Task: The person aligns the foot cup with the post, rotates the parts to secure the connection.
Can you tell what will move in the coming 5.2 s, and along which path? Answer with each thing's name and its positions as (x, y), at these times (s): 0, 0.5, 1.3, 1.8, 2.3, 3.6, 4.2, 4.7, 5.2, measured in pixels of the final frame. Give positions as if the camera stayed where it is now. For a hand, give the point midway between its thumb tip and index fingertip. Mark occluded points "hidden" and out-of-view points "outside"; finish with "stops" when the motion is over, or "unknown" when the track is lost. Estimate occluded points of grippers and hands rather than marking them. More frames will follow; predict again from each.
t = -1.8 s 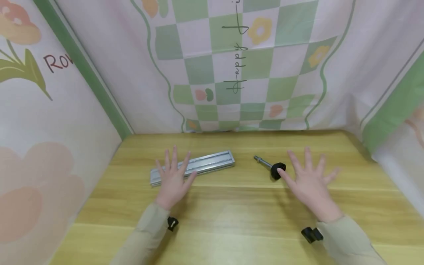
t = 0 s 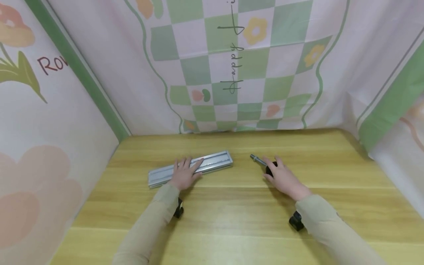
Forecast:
silver aluminum post: (191, 168) (191, 167) (191, 169) (192, 172) (194, 169) (239, 148) (234, 155) (216, 162) (216, 162)
black foot cup with threaded stem: (268, 166) (266, 165) (273, 166) (277, 166) (282, 164) (291, 159) (290, 158) (288, 150) (291, 132)
left hand: (212, 166) (212, 167) (212, 169) (213, 172) (214, 168) (240, 158) (239, 157) (226, 160) (226, 164)
right hand: (272, 166) (274, 165) (284, 161) (290, 158) (296, 157) (307, 151) (307, 149) (303, 140) (307, 122)

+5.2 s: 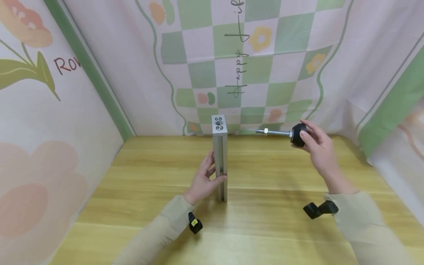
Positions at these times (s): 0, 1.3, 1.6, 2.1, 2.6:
silver aluminum post: (221, 161) (245, 161) stops
black foot cup with threaded stem: (292, 135) (283, 82) (277, 89) (271, 90) (265, 89)
left hand: (229, 164) (251, 163) stops
right hand: (308, 125) (297, 69) (288, 75) (279, 77) (269, 80)

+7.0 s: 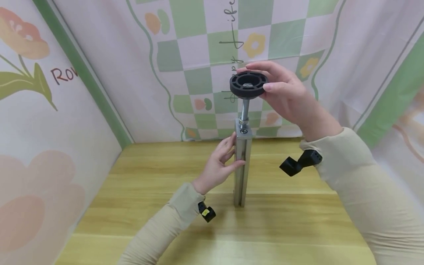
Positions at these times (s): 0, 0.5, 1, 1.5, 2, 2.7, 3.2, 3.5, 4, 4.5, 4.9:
right hand: (263, 78) (264, 78) (264, 78) (259, 83) (262, 81) (268, 80) (268, 83) (266, 84) (264, 87) (260, 88) (257, 87)

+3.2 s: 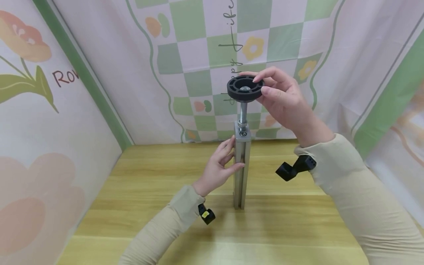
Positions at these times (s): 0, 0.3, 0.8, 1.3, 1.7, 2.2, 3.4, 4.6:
right hand: (266, 86) (264, 87) (262, 89) (258, 90) (255, 90) (260, 85) (260, 86) (255, 91)

